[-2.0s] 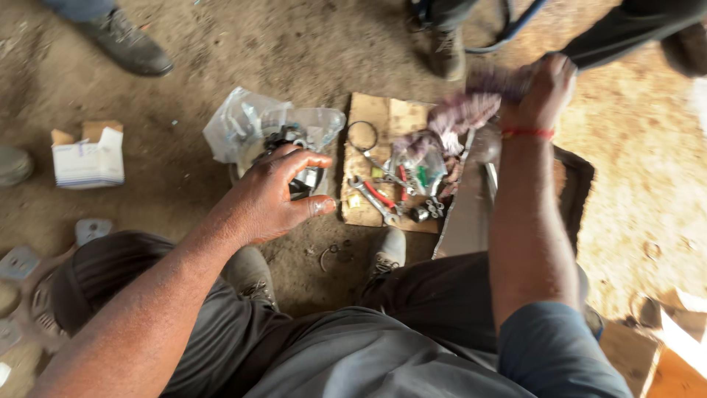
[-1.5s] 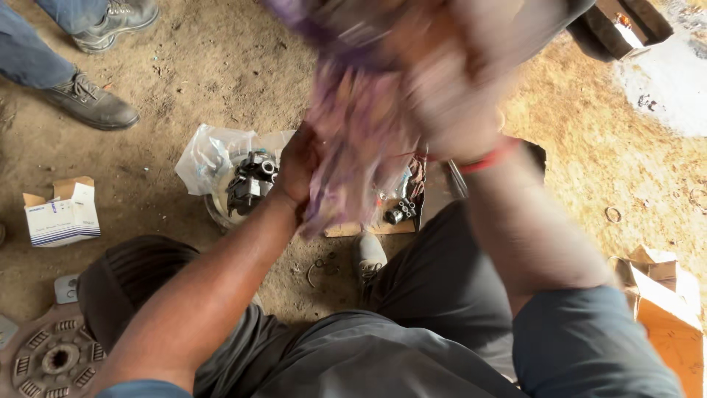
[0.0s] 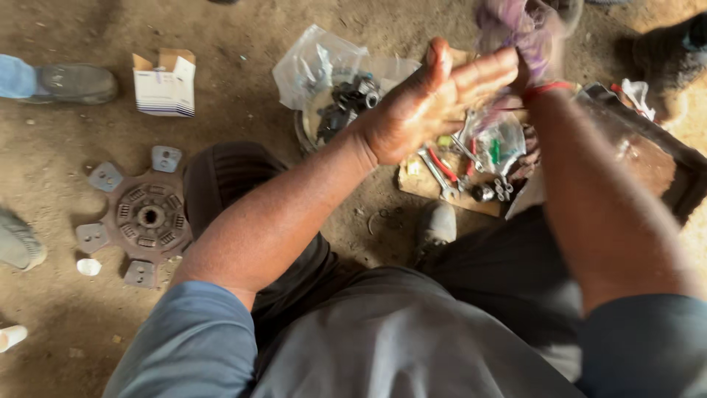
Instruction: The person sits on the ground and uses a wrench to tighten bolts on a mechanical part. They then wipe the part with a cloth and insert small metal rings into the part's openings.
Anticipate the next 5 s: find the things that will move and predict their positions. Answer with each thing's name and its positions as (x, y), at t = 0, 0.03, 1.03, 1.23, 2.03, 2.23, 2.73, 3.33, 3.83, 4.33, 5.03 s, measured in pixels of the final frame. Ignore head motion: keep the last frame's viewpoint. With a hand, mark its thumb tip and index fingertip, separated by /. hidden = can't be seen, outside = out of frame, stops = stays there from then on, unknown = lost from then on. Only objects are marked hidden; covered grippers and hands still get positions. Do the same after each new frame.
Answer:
purple patterned cloth: (519, 39) (524, 33) (493, 126) stops
dark metal valve block: (348, 105) (348, 105) (351, 113) (350, 121) (336, 98) (354, 115) (369, 130) (258, 67) (256, 64) (262, 75) (347, 127)
clear plastic bag: (326, 66) (326, 66) (326, 66) (326, 66) (326, 66) (326, 66) (326, 66) (338, 78) (353, 89) (329, 122) (276, 76)
left hand: (419, 52)/(488, 54) (411, 40)/(475, 41) (355, 129)/(320, 98) (357, 132)/(336, 110) (334, 128)/(322, 83) (342, 142)/(343, 101) (346, 156)/(355, 112) (273, 111)/(229, 53) (278, 110)/(231, 45) (279, 109)/(245, 53) (325, 145)/(339, 106)
right hand: (497, 3)/(484, 7) (509, 2)/(496, 8) (367, 163)/(379, 134) (357, 159)/(369, 141) (521, 134)/(539, 98) (563, 128)/(581, 97) (526, 165)/(529, 141) (393, 104)/(391, 98) (317, 104)/(314, 84) (354, 75)/(355, 63) (457, 103)/(450, 100)

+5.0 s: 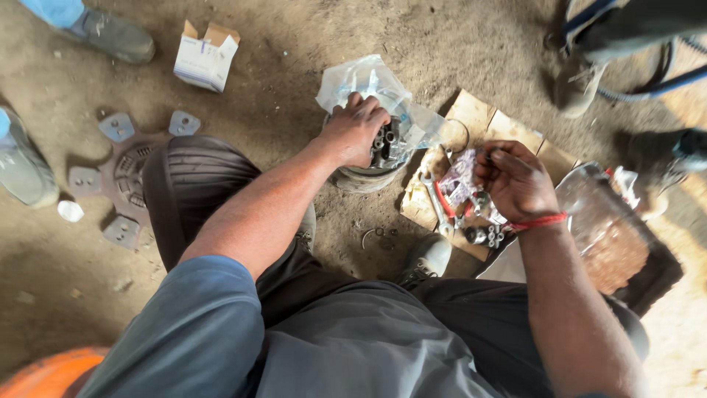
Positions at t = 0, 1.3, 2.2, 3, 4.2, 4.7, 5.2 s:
dark metal valve block: (384, 142) (363, 141) stops
small ring: hidden (399, 109) (395, 83) (398, 77) (393, 106) hidden hidden
left hand: (357, 152)/(381, 120) (399, 114)/(403, 103) (393, 85)/(403, 80) (396, 81)/(404, 72) (391, 111)/(391, 116) (377, 83)/(372, 68) (379, 94)/(369, 72)
right hand: (498, 151)/(491, 147) (420, 112)/(409, 107) (406, 129)/(405, 119) (393, 143)/(393, 135) (388, 110)/(390, 103) (374, 138)/(372, 126) (375, 141)/(377, 144)

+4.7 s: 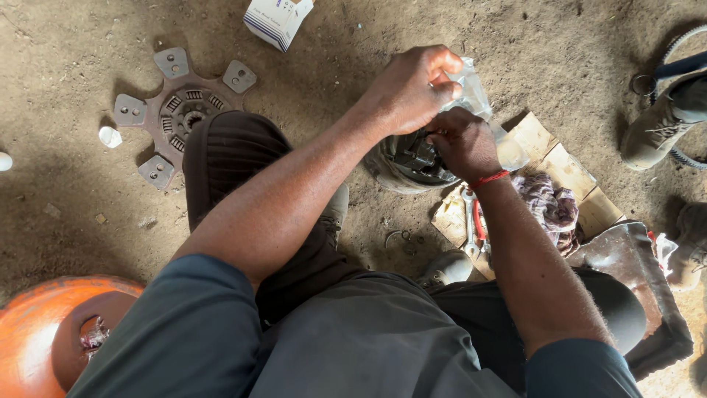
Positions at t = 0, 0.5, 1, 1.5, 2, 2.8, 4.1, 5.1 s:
cylindrical metal valve housing: (504, 261) (504, 261) (504, 261) (504, 261) (509, 252) (566, 189) (505, 127) (506, 111)
left hand: (457, 87)/(453, 68) (456, 100)/(450, 73) (462, 103)/(461, 76) (494, 136)/(505, 106) (489, 147)/(501, 118) (489, 188)/(514, 121) (505, 93)/(461, 131) (528, 103)/(528, 101)
right hand: (429, 140)/(431, 128) (425, 142)/(426, 145) (423, 158)/(441, 116) (551, 221)/(553, 222) (508, 257)/(528, 255) (616, 206)/(577, 174) (552, 128)/(511, 133) (493, 203)/(497, 196)

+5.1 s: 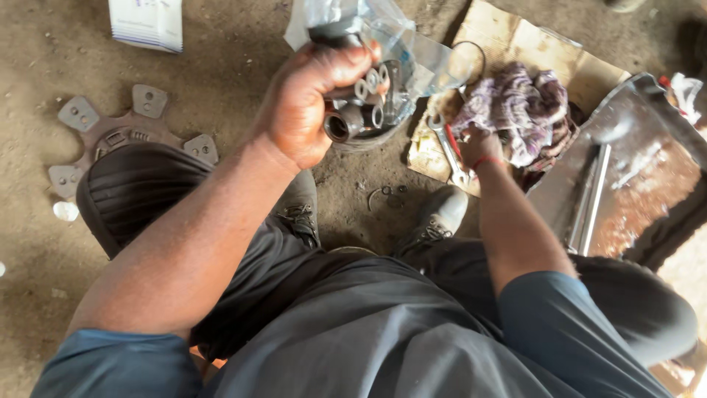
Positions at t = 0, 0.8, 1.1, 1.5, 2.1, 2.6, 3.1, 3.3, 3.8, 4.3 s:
cylindrical metal valve housing: (351, 80) (294, 65) (276, 61) (265, 65) (280, 70) (337, 83) (350, 64) (351, 68) (348, 46) (373, 69)
small metal valve pin: hidden (501, 110) (366, 90) hidden hidden hidden (351, 105) stops
left hand: (359, 66)/(372, 56) (266, 41)/(290, 37) (249, 37)/(273, 28) (239, 35)/(256, 25) (259, 41)/(273, 35) (335, 84)/(347, 78) (341, 33)/(350, 51) (336, 21)/(347, 45) (315, 1)/(363, 48) (350, 44)/(341, 41)
right hand: (458, 140)/(461, 131) (488, 103)/(490, 100) (385, 91)/(382, 83) (364, 99)/(364, 97) (357, 97)/(373, 87) (389, 51)/(377, 27) (386, 48)/(374, 62) (388, 44)/(371, 66) (339, 94)/(357, 36) (378, 68)/(364, 48)

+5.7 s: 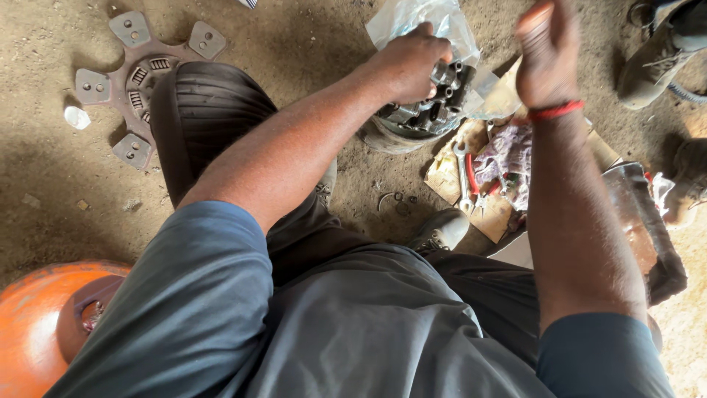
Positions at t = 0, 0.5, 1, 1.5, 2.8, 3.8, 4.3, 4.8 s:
cylindrical metal valve housing: (444, 75) (436, 77) (428, 82) (421, 88) (399, 74) stops
left hand: (420, 91)/(439, 61) (424, 98)/(430, 60) (424, 97)/(425, 66) (422, 103)/(431, 64) (384, 95)/(367, 62) (372, 76)/(350, 59) (311, 43)/(291, 21) (377, 80)/(390, 33)
right hand: (512, 29)/outside (453, 29)/(439, 41) (442, 28)/(442, 67) (472, 63)/(471, 64) (630, 376)/(624, 371) (558, 315)/(557, 313) (620, 240)/(622, 239) (706, 165)/outside

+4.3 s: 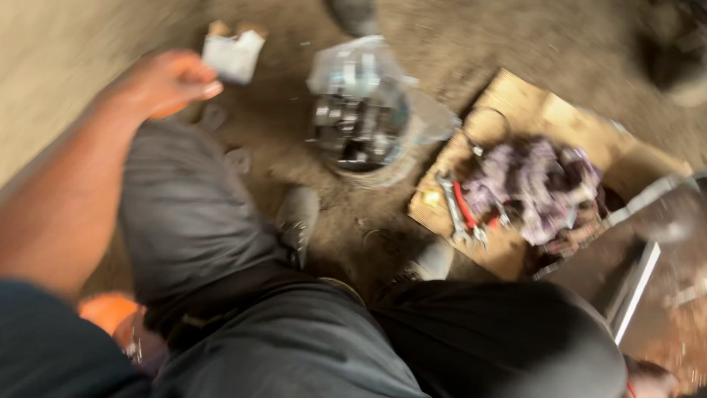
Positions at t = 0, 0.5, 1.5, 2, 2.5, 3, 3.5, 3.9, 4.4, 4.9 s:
cylindrical metal valve housing: (342, 114) (342, 114) (325, 88) (316, 90) (307, 89) (308, 94) (318, 93) (311, 88) stops
thin metal hex key: hidden (558, 94) (286, 67) hidden hidden hidden (293, 60) (275, 67) (271, 74) hidden
left hand: (214, 90)/(205, 78) (252, 104)/(253, 66) (281, 104)/(283, 76) (284, 100)/(284, 74) (280, 100)/(282, 73) (282, 104)/(283, 73) stops
right hand: (665, 238)/(669, 236) (611, 109)/(621, 105) (286, 68)/(286, 56) (274, 67)/(285, 61) (288, 69)/(302, 57) (270, 65)/(293, 67) (280, 65)/(291, 61) (266, 77)/(274, 68) (267, 82)/(269, 70) (275, 99)/(275, 91)

